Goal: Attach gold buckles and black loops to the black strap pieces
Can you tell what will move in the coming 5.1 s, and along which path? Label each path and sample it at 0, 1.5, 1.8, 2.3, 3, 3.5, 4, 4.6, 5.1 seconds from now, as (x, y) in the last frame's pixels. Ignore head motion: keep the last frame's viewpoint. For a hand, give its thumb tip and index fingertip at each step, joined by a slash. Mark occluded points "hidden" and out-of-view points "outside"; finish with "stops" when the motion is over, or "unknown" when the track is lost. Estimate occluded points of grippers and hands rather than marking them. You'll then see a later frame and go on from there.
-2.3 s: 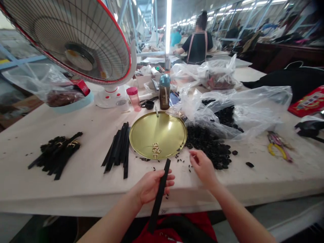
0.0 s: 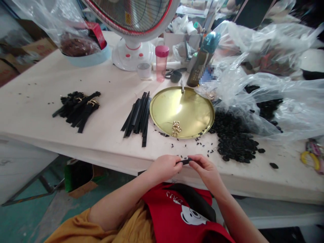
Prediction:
black strap: (182, 163) (170, 140) (177, 151) (178, 156) (183, 158) (180, 167) (189, 170) (187, 161) (187, 156)
gold buckle: hidden (181, 147) (183, 156) (184, 162) (180, 158) (180, 165) (187, 169) hidden hidden
left hand: (183, 164)/(182, 169) (177, 142)/(175, 142) (181, 156)/(180, 157) (181, 162)/(181, 162) (182, 162)/(181, 165) (183, 166)/(179, 171) (190, 175)/(183, 178) (189, 163)/(188, 166) (189, 157)/(188, 160)
right hand: (190, 162)/(189, 158) (182, 143)/(182, 146) (183, 156)/(180, 151) (183, 163)/(181, 156) (183, 159)/(182, 159) (184, 168)/(183, 169) (191, 171)/(192, 175) (224, 151)/(223, 151) (202, 154)/(201, 154)

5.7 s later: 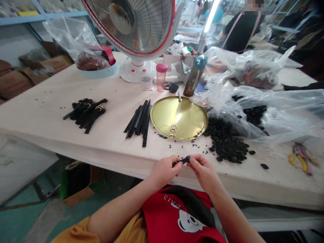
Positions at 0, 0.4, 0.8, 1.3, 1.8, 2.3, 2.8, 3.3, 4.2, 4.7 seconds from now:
black strap: (179, 162) (180, 168) (181, 159) (181, 159) (179, 172) (177, 175) (178, 175) (174, 186) (174, 192) (177, 205)
gold buckle: hidden hidden hidden (178, 160) (183, 172) (187, 170) (187, 172) hidden hidden hidden
small black loop: hidden hidden hidden hidden hidden (178, 175) (178, 174) (174, 185) (176, 193) (177, 205)
left hand: (182, 164)/(181, 169) (184, 169)/(183, 175) (183, 159)/(182, 166) (177, 161)/(177, 157) (181, 173)/(178, 172) (179, 181)/(179, 176) (177, 177)/(176, 174) (170, 185)/(177, 181) (175, 198)/(171, 202) (176, 204)/(170, 213)
right hand: (190, 159)/(190, 160) (186, 163)/(185, 163) (188, 156)/(187, 157) (188, 156)/(182, 160) (183, 173)/(182, 175) (181, 171)/(183, 170) (181, 171)/(181, 174) (178, 185)/(177, 187) (179, 191)/(178, 193) (180, 201)/(175, 196)

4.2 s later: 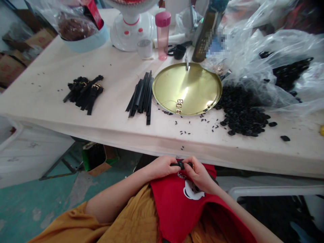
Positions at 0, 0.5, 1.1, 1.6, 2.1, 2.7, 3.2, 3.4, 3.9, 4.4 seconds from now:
black strap: (179, 165) (182, 175) (180, 172) (182, 167) (192, 144) (185, 126) stops
black strap: hidden hidden hidden hidden hidden hidden (160, 103) (191, 145) (187, 130) (185, 129)
small black loop: (181, 165) (182, 175) (181, 173) (182, 167) (193, 144) (194, 126) stops
left hand: (180, 169)/(176, 173) (181, 174)/(175, 182) (180, 175)/(178, 181) (182, 176)/(179, 182) (190, 143)/(186, 149) (145, 106)/(143, 106) (155, 119)/(154, 122) (174, 154)/(175, 156) (182, 140)/(187, 135) (181, 138)/(187, 133)
right hand: (185, 164)/(183, 165) (185, 172)/(180, 168) (184, 170)/(179, 165) (187, 167)/(183, 161) (196, 139)/(192, 135) (202, 126)/(204, 124) (211, 127)/(215, 121) (208, 128)/(207, 127) (219, 108)/(219, 108) (210, 113)/(212, 115)

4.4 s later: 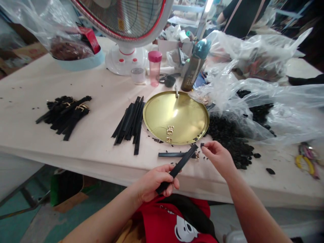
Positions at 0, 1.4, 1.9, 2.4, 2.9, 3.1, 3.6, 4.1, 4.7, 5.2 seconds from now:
black strap: (177, 169) (174, 184) (177, 178) (176, 183) (177, 190) (180, 181) (176, 165) (157, 150) (162, 162) (177, 181)
gold buckle: hidden hidden hidden hidden hidden hidden (166, 139) (165, 138) (169, 159) (173, 191)
small black loop: (202, 145) (191, 174) (185, 175) (180, 182) hidden hidden hidden hidden hidden hidden
left hand: (174, 182)/(179, 174) (176, 182)/(178, 185) (174, 180)/(172, 186) (173, 187)/(173, 192) (176, 198)/(180, 196) (174, 189)/(177, 172) (169, 165)/(171, 152) (154, 153)/(158, 155) (159, 166)/(161, 170) (172, 189)/(172, 189)
right hand: (202, 147)/(204, 148) (194, 173)/(194, 173) (187, 177)/(187, 171) (183, 184)/(182, 178) (186, 186)/(184, 182) (180, 185)/(177, 179) (174, 165)/(172, 170) (170, 142)/(170, 142) (174, 155)/(172, 149) (177, 184)/(175, 175)

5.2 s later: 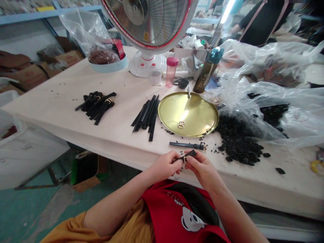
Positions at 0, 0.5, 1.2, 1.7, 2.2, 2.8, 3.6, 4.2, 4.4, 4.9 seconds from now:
black strap: (186, 157) (188, 159) (187, 161) (187, 163) (187, 165) (187, 165) (186, 164) (188, 166) (184, 164) (191, 150)
gold buckle: (184, 159) (184, 160) (182, 162) (183, 164) (185, 165) (182, 165) (187, 163) (188, 166) (185, 162) hidden
left hand: (182, 163)/(182, 164) (184, 164)/(185, 168) (184, 167)/(181, 170) (185, 168)/(179, 171) (187, 170)/(182, 172) (184, 170)/(179, 173) (184, 167)/(179, 170) (186, 171)/(182, 173) (185, 166)/(180, 169) (190, 151)/(191, 152)
right hand: (187, 159)/(185, 154) (187, 162)/(185, 156) (186, 163)/(185, 165) (188, 165)/(185, 167) (187, 166)/(185, 165) (185, 167)/(182, 167) (188, 166)/(186, 166) (188, 166)/(188, 167) (188, 164)/(188, 165) (198, 151)/(196, 152)

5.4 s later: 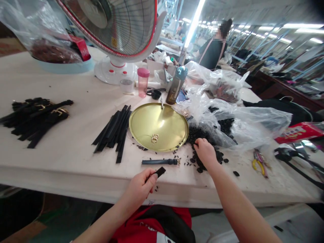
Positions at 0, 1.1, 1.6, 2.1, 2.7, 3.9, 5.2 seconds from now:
black strap: (157, 174) (136, 221) (138, 194) (152, 180) (169, 172) (157, 212) (158, 217)
gold buckle: hidden hidden hidden hidden hidden (153, 214) (169, 215)
small black loop: hidden (149, 215) (148, 186) (159, 177) (173, 169) hidden hidden
left hand: (157, 175)/(158, 180) (135, 230)/(141, 227) (137, 201)/(138, 207) (150, 183)/(150, 190) (170, 175)/(169, 180) (152, 212)/(149, 209) (157, 222)/(155, 218)
right hand: (195, 144)/(195, 144) (153, 223)/(155, 204) (151, 184)/(151, 175) (160, 175)/(160, 174) (176, 170)/(173, 170) (163, 206)/(159, 210) (159, 212)/(161, 213)

